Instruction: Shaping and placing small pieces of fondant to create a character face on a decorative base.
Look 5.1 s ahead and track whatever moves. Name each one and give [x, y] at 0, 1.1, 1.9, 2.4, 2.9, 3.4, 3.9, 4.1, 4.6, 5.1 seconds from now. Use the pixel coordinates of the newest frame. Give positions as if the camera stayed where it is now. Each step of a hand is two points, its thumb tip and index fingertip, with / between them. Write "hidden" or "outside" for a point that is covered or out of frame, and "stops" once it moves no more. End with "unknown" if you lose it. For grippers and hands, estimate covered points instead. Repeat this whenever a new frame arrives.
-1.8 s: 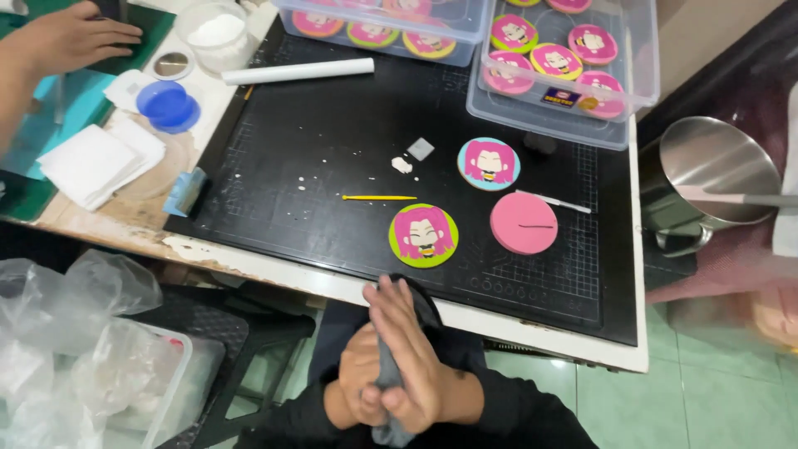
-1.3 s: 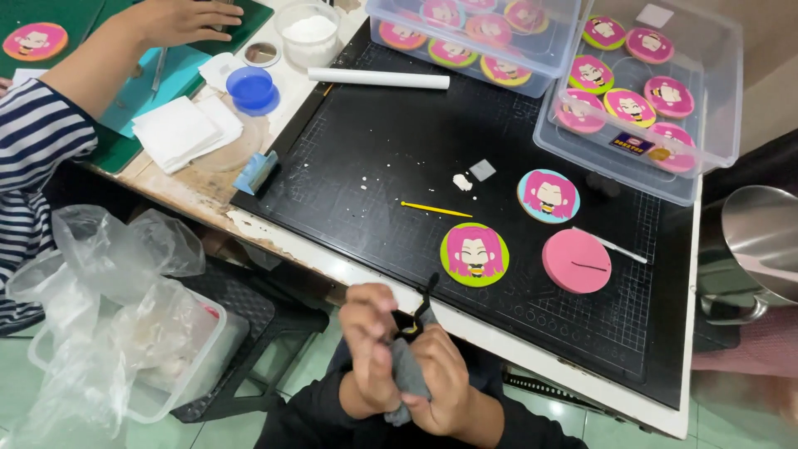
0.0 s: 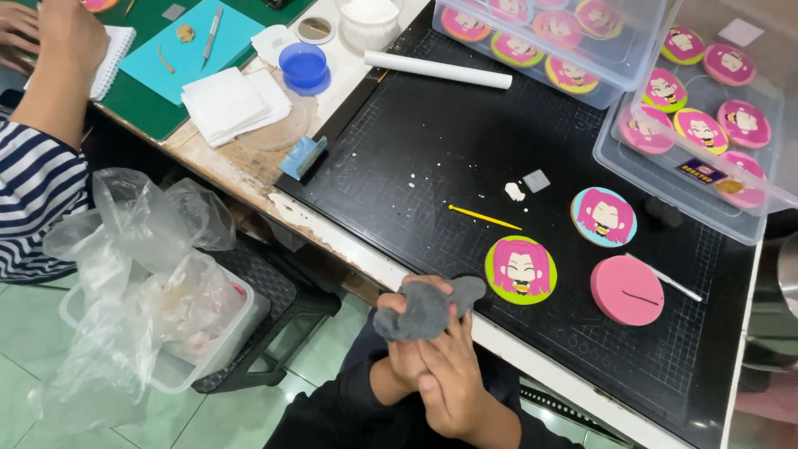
gray cloth: [424, 311] [452, 310] [463, 364] [557, 339] [471, 381] [410, 377] [416, 371] [455, 385] [465, 395] [441, 382]
left hand: [412, 335]/[412, 308] [439, 295]/[459, 291] [439, 282]/[497, 242] [526, 386]/[537, 319] [483, 306]/[504, 314] [377, 366]/[397, 360] [347, 370]/[427, 380] [444, 365]/[470, 378] [467, 396]/[468, 390] [436, 379]/[421, 366]
right hand: [439, 383]/[440, 330] [442, 374]/[468, 314] [447, 365]/[471, 353] [568, 301]/[577, 311] [531, 408]/[491, 345] [443, 410]/[416, 377] [452, 417]/[455, 380] [456, 424]/[474, 341] [474, 393]/[469, 383] [472, 403]/[457, 372]

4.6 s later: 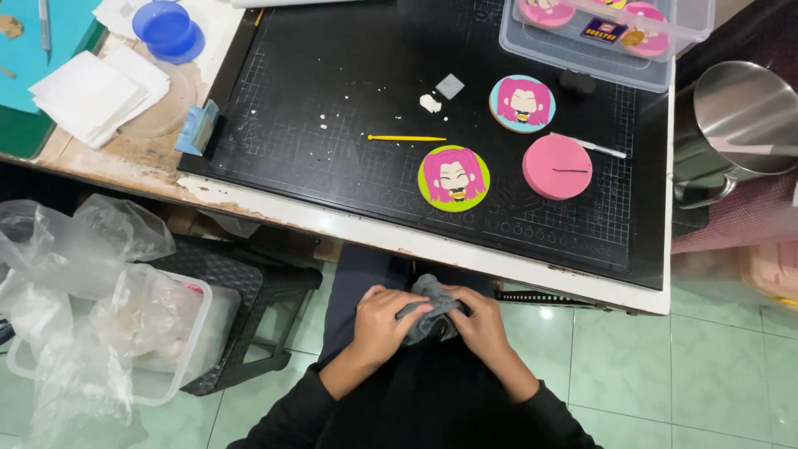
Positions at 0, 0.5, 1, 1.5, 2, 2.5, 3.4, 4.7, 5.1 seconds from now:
gray cloth: [431, 309] [415, 308] [420, 280] stops
white fondant lump: [430, 102] [430, 102] [430, 102] [430, 102] [446, 85] hidden hidden [436, 100] [433, 99]
left hand: [430, 308]/[431, 303] [411, 307]/[394, 301] [434, 213]/[450, 200] outside [469, 77]/[470, 75] [472, 84]/[477, 86] [458, 82]/[455, 89] [438, 115]/[435, 111] [439, 142]/[459, 143]
right hand: [442, 305]/[434, 298] [446, 316]/[426, 293] [481, 123]/[476, 122] [451, 119]/[450, 116] [474, 92]/[475, 84] [478, 81]/[477, 70] [462, 81]/[460, 77] [456, 108]/[448, 89] [451, 141]/[444, 126]

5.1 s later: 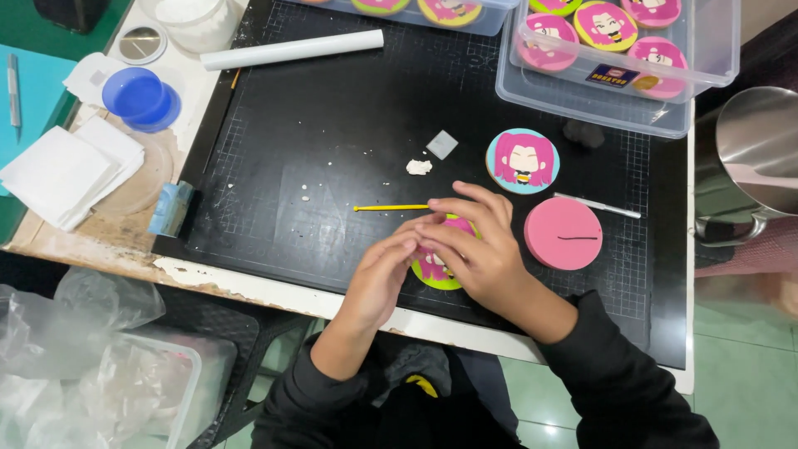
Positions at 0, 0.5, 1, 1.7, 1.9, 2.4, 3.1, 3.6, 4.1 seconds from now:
tiny white fondant piece: hidden hidden hidden [413, 289] [410, 288] [416, 287] [458, 248] hidden hidden
left hand: [416, 239]/[439, 238] [350, 217]/[385, 172] [358, 224]/[392, 179] [365, 221]/[399, 179] [362, 222]/[397, 180] [374, 222]/[405, 182] [291, 276]/[293, 226] [302, 310]/[310, 271] [301, 309]/[307, 271]
right hand: [429, 240]/[420, 226] [438, 341]/[416, 300] [469, 359]/[425, 300] [453, 328]/[418, 281] [453, 326]/[416, 286] [429, 288]/[417, 285] [466, 249]/[464, 242] [474, 268]/[456, 247] [473, 269]/[457, 245]

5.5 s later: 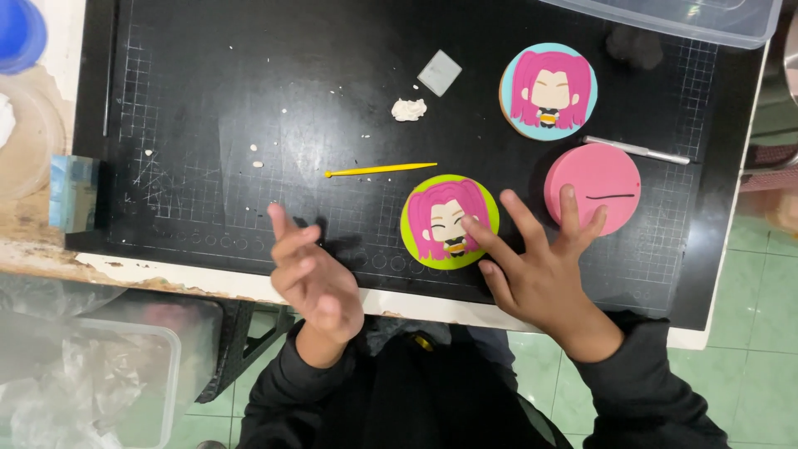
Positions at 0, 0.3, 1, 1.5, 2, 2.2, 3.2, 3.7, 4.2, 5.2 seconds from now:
left hand: [319, 317]/[307, 275] [455, 285]/[426, 205] [455, 274]/[431, 193] stops

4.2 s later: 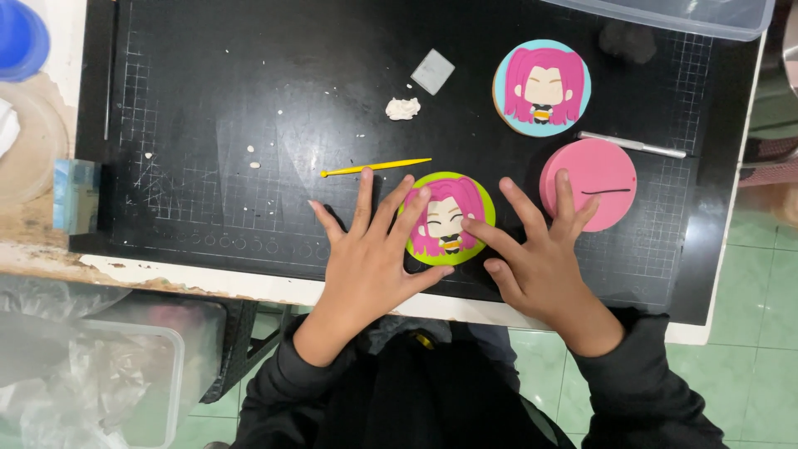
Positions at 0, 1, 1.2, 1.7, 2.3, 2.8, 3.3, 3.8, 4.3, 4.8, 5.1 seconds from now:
white fondant lump: [403, 109] [403, 109] [403, 109] [403, 109] [403, 109] [403, 109] [406, 104] [425, 125] [447, 134] [409, 122] [389, 115]
tiny white fondant piece: hidden hidden hidden hidden hidden hidden hidden hidden hidden [444, 142] [468, 131]
left hand: [453, 269]/[425, 189] [454, 270]/[426, 190] [452, 269]/[426, 190] [451, 268]/[425, 191] [452, 268]/[429, 190] [452, 268]/[429, 189] [404, 127]/[409, 78] [425, 133]/[423, 120] [453, 143]/[450, 139] [422, 113]/[419, 110] [369, 85]/[376, 61]
right hand: [489, 261]/[466, 224] [469, 265]/[459, 219] [465, 273]/[461, 218] [464, 272]/[456, 218] [486, 269]/[466, 216] [478, 270]/[461, 216] [517, 191]/[503, 172] [446, 131]/[442, 111] [452, 135]/[446, 128] [458, 139]/[456, 126] [464, 140]/[472, 105]

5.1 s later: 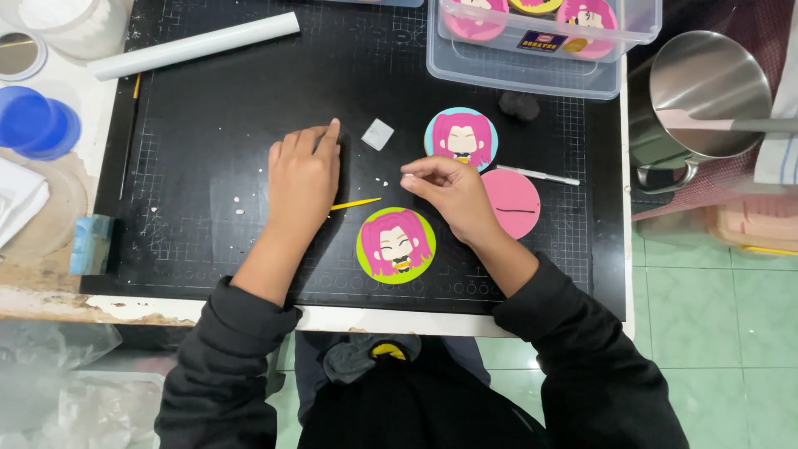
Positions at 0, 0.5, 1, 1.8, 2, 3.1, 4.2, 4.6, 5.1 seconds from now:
white fondant lump: [348, 167] [326, 161] stops
tiny white fondant piece: [407, 175] [392, 193] [395, 192] [324, 200] [342, 216] [364, 276] [363, 269] hidden hidden
left hand: [333, 147]/[337, 131] [401, 200]/[406, 193] [396, 196]/[398, 192] [329, 204]/[332, 194] [338, 219]/[344, 205] [306, 203]/[354, 161] [280, 214]/[315, 161] stops
right hand: [403, 181]/[407, 157] [405, 198]/[395, 186] [401, 190]/[396, 189] [417, 180]/[403, 183] [414, 188]/[415, 189] [371, 275]/[366, 268] [412, 253]/[370, 271] [416, 254]/[371, 273] [410, 261]/[369, 279]

